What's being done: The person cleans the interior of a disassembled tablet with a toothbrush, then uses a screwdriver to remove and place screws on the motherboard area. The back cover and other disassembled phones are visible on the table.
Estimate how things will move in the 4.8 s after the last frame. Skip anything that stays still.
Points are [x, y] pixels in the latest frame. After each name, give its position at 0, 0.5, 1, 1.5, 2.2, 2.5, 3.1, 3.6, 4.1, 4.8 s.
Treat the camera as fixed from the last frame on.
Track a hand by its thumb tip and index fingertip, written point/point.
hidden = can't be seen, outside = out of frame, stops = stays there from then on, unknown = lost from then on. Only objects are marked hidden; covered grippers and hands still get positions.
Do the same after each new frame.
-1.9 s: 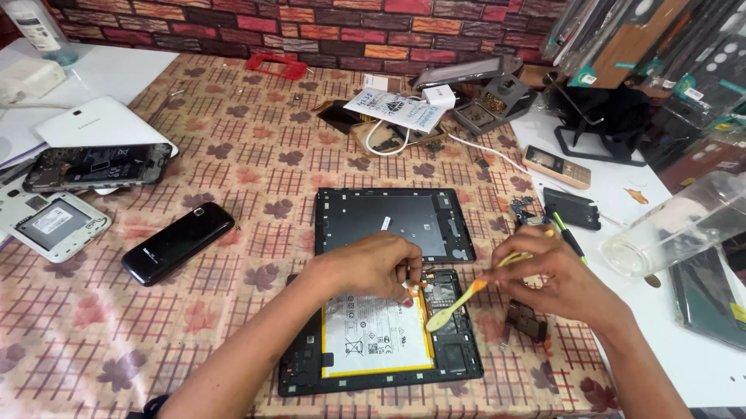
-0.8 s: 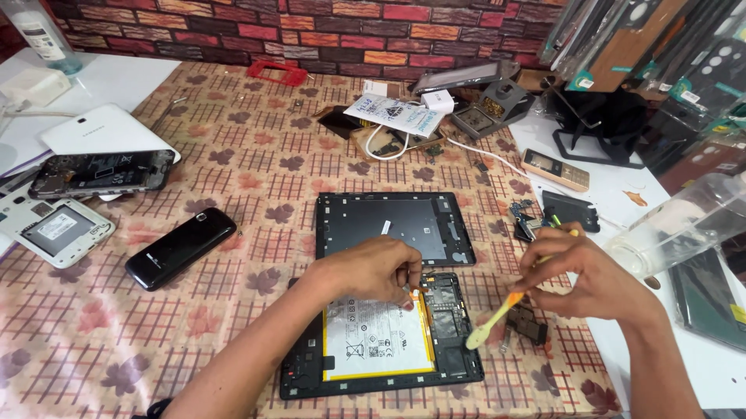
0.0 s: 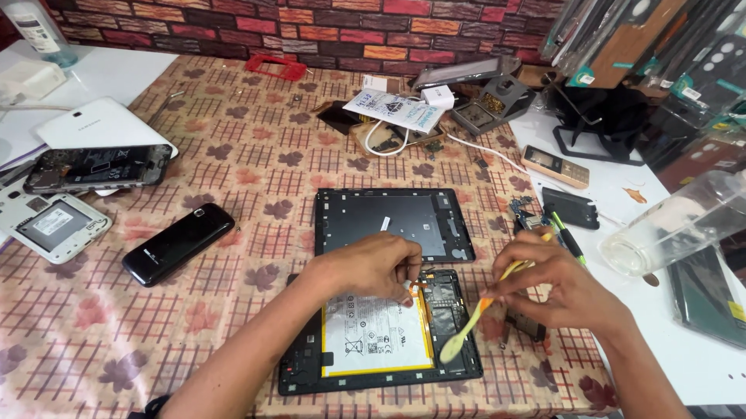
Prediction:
yellow and orange toothbrush: [486, 301] [482, 285] [475, 315] [510, 314] [502, 271] [501, 296] [530, 205] [503, 222] stops
blue tablet motherboard: [528, 215] [528, 215] [528, 215] [528, 215] [528, 215] [528, 215] [528, 215] [537, 217] [544, 220] [476, 336]
left hand: [407, 309]/[407, 282] [407, 309]/[406, 285] [407, 309]/[404, 284] [406, 307]/[405, 282] [407, 310]/[412, 285] [408, 314]/[415, 285] [408, 314]/[420, 282] [436, 309]/[440, 286] [428, 326]/[431, 312] [412, 327]/[431, 320]
right hand: [507, 303]/[488, 293] [495, 292]/[481, 281] [490, 312]/[475, 309] [526, 312]/[507, 306] [516, 273]/[501, 263] [512, 294]/[501, 287] [550, 225]/[542, 199] [543, 234]/[545, 209] [533, 245]/[555, 200] [504, 377]/[479, 345]

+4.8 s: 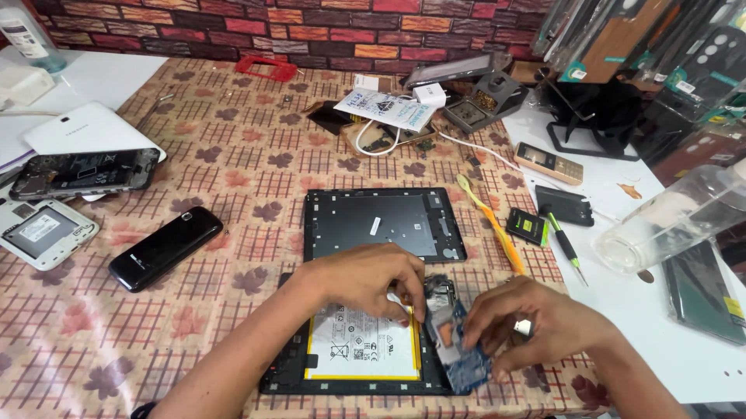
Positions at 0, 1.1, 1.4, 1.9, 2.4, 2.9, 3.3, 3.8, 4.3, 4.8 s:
left hand: [403, 330]/[421, 322] [412, 307]/[429, 290] [408, 335]/[422, 321] [417, 330]/[425, 319] [413, 328]/[421, 323] [411, 329]/[421, 321] [403, 319]/[420, 319] [408, 325]/[406, 318] [405, 324]/[415, 322] [398, 325]/[418, 327]
right hand: [495, 378]/[469, 346] [463, 326]/[450, 319] [479, 286]/[457, 277] [480, 294]/[456, 285] [477, 323]/[460, 329] [477, 334]/[462, 333] [473, 325]/[463, 332] [479, 317]/[458, 324] stops

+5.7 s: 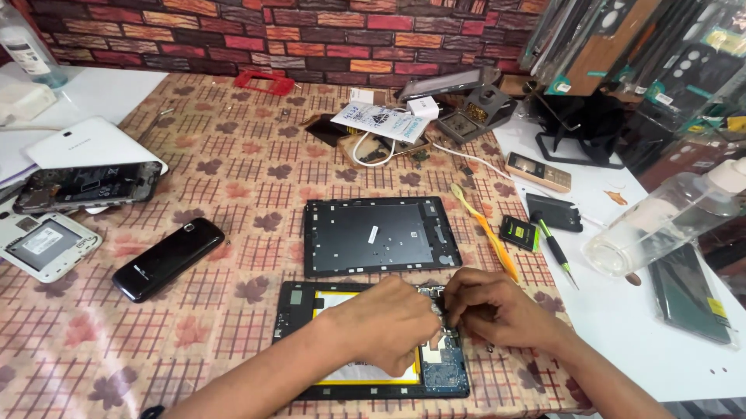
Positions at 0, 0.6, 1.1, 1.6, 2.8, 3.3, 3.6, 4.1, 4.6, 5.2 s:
left hand: [403, 349]/[423, 344] [403, 335]/[417, 336] [407, 357]/[405, 343] [405, 305]/[409, 304] [406, 295]/[408, 289] [403, 297]/[406, 288] [401, 299]/[400, 292] [403, 296]/[404, 291] [404, 300]/[404, 290] [405, 306]/[404, 294]
right hand: [477, 319]/[457, 326] [474, 317]/[455, 323] [476, 317]/[459, 321] [566, 215]/[559, 202] [520, 241]/[513, 223] [557, 243]/[562, 233] [484, 267]/[476, 254] [445, 303]/[428, 283] [448, 306]/[443, 282] [447, 311]/[438, 286]

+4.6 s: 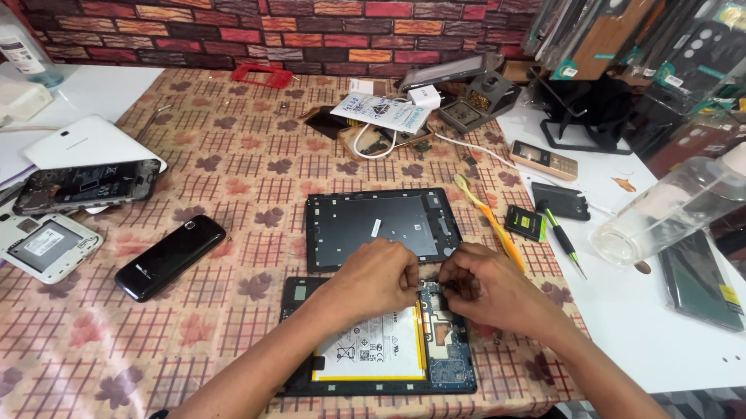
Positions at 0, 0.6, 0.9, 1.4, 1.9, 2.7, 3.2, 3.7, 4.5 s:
left hand: [407, 297]/[407, 286] [408, 302]/[407, 290] [406, 300]/[410, 291] [407, 293]/[413, 285] [403, 290]/[406, 285] [411, 290]/[413, 285] [417, 290]/[421, 286] [428, 298]/[427, 303] [447, 278]/[439, 282]
right hand: [453, 301]/[447, 277] [452, 306]/[442, 281] [452, 306]/[440, 281] [448, 307]/[430, 295] [441, 339]/[436, 309] [527, 238]/[498, 226] [506, 253]/[485, 245] [527, 237]/[507, 226] [614, 196]/[604, 185]

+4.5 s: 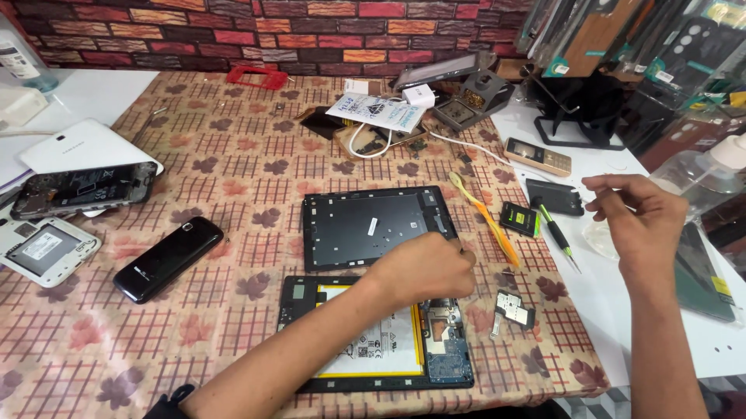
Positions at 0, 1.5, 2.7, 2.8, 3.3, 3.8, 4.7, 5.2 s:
small black and silver shield plate: [513, 310] [440, 289] [430, 291] stops
left hand: [443, 274]/[436, 278] [418, 289]/[417, 283] [408, 296]/[407, 276] [410, 296]/[407, 277] [420, 329]/[418, 275] [420, 336]/[403, 298] [414, 315]/[405, 299] [410, 223]/[412, 219]
right hand: [603, 193]/[594, 182] [443, 279]/[434, 270] [434, 292]/[428, 263] [435, 294]/[428, 266] [435, 296]/[436, 256] [439, 296]/[434, 253] [505, 274]/[508, 265] [570, 218]/[570, 212]

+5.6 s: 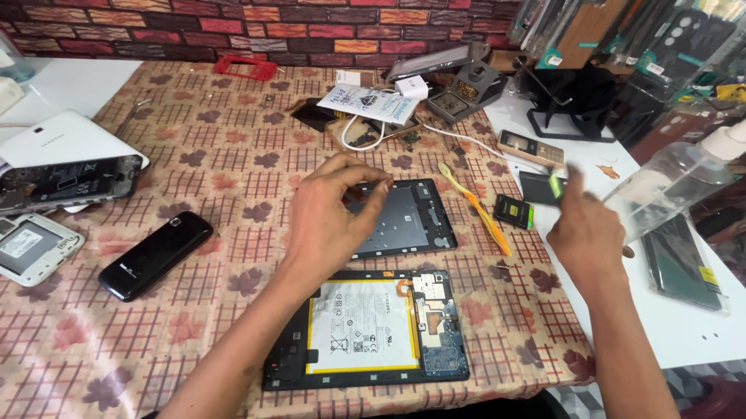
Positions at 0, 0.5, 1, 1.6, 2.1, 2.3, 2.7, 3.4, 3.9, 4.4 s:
green and black screwdriver: [558, 189] [411, 171] [388, 183] [401, 187] [399, 191] [399, 193] [401, 191] [419, 186] stops
left hand: [384, 190]/[383, 182] [382, 210]/[383, 204] [381, 211]/[380, 209] [382, 225]/[380, 221] [393, 237]/[381, 233] [391, 240]/[384, 235] [385, 243]/[388, 227] [399, 246]/[394, 239] stops
right hand: [565, 226]/[576, 166] [418, 199]/[448, 133] [410, 202]/[446, 146] [417, 214]/[446, 152] [421, 222]/[447, 157] [421, 219]/[448, 157] [424, 215]/[453, 155] [424, 209]/[466, 152] [424, 212]/[462, 155] [424, 215]/[460, 157]

